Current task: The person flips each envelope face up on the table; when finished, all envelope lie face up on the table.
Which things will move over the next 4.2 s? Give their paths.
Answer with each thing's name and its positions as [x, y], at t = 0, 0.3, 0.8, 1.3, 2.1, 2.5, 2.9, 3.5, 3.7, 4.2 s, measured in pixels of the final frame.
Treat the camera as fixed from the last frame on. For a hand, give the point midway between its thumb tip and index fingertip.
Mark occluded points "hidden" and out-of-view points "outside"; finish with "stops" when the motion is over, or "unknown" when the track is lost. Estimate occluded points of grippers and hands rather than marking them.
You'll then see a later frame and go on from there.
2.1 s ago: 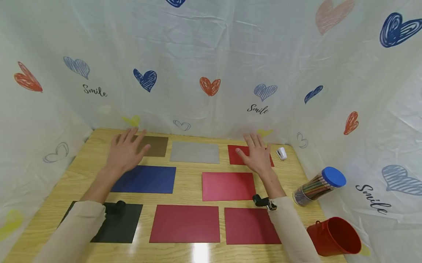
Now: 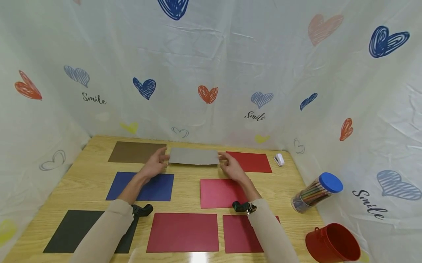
right hand: [218, 160] [218, 157] [219, 154] [219, 152] [215, 158] [213, 161] [213, 163] [213, 165] [213, 165] [207, 163]

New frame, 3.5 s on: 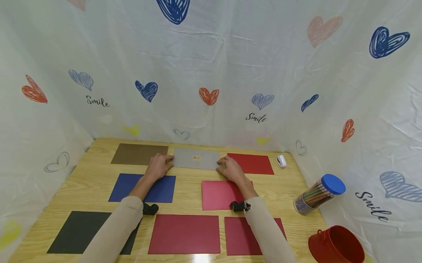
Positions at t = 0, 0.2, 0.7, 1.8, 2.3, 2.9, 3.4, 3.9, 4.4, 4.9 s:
left hand: [170, 162] [170, 162] [166, 161] [106, 158] [105, 160] [107, 161] [105, 162] [109, 161] [106, 157] [103, 156]
right hand: [215, 167] [214, 167] [208, 165] [161, 161] [158, 163] [158, 165] [160, 165] [162, 165] [162, 158] [160, 159]

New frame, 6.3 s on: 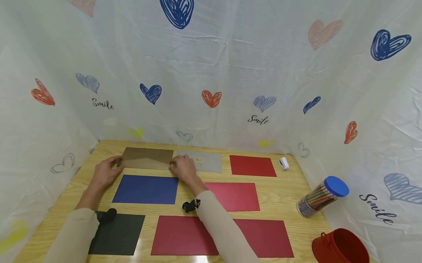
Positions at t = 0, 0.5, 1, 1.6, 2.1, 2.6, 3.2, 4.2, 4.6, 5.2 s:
left hand: [118, 162] [117, 163] [118, 161] [124, 172] [119, 184] [116, 187] stops
right hand: [166, 165] [166, 165] [170, 161] [169, 181] [168, 192] [169, 193] [169, 193] [174, 190] stops

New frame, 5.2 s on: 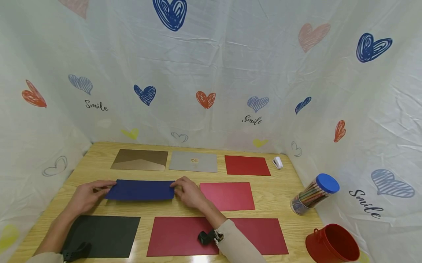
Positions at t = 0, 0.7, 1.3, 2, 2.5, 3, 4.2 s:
blue envelope: [141, 190] [140, 188] [144, 182] [147, 185] [147, 188] stops
left hand: [107, 188] [106, 186] [108, 186] [113, 189] [114, 190] [114, 193] [116, 190]

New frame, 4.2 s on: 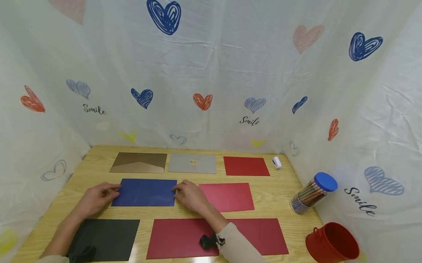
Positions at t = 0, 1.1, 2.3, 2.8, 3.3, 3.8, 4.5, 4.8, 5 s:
shiny pinkish-red envelope: [226, 197] [226, 197] [224, 198] [221, 197] [219, 195] [217, 192] [216, 191] stops
left hand: [115, 193] [187, 193] [197, 198] [195, 197] [193, 194] [189, 193] [186, 192] stops
right hand: [170, 195] [243, 192] [245, 196] [242, 194] [243, 190] stops

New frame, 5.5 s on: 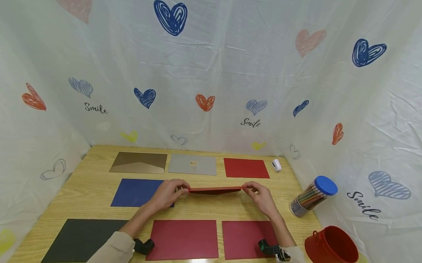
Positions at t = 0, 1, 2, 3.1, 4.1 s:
left hand: [186, 193] [187, 191] [189, 184] [189, 189] [189, 194]

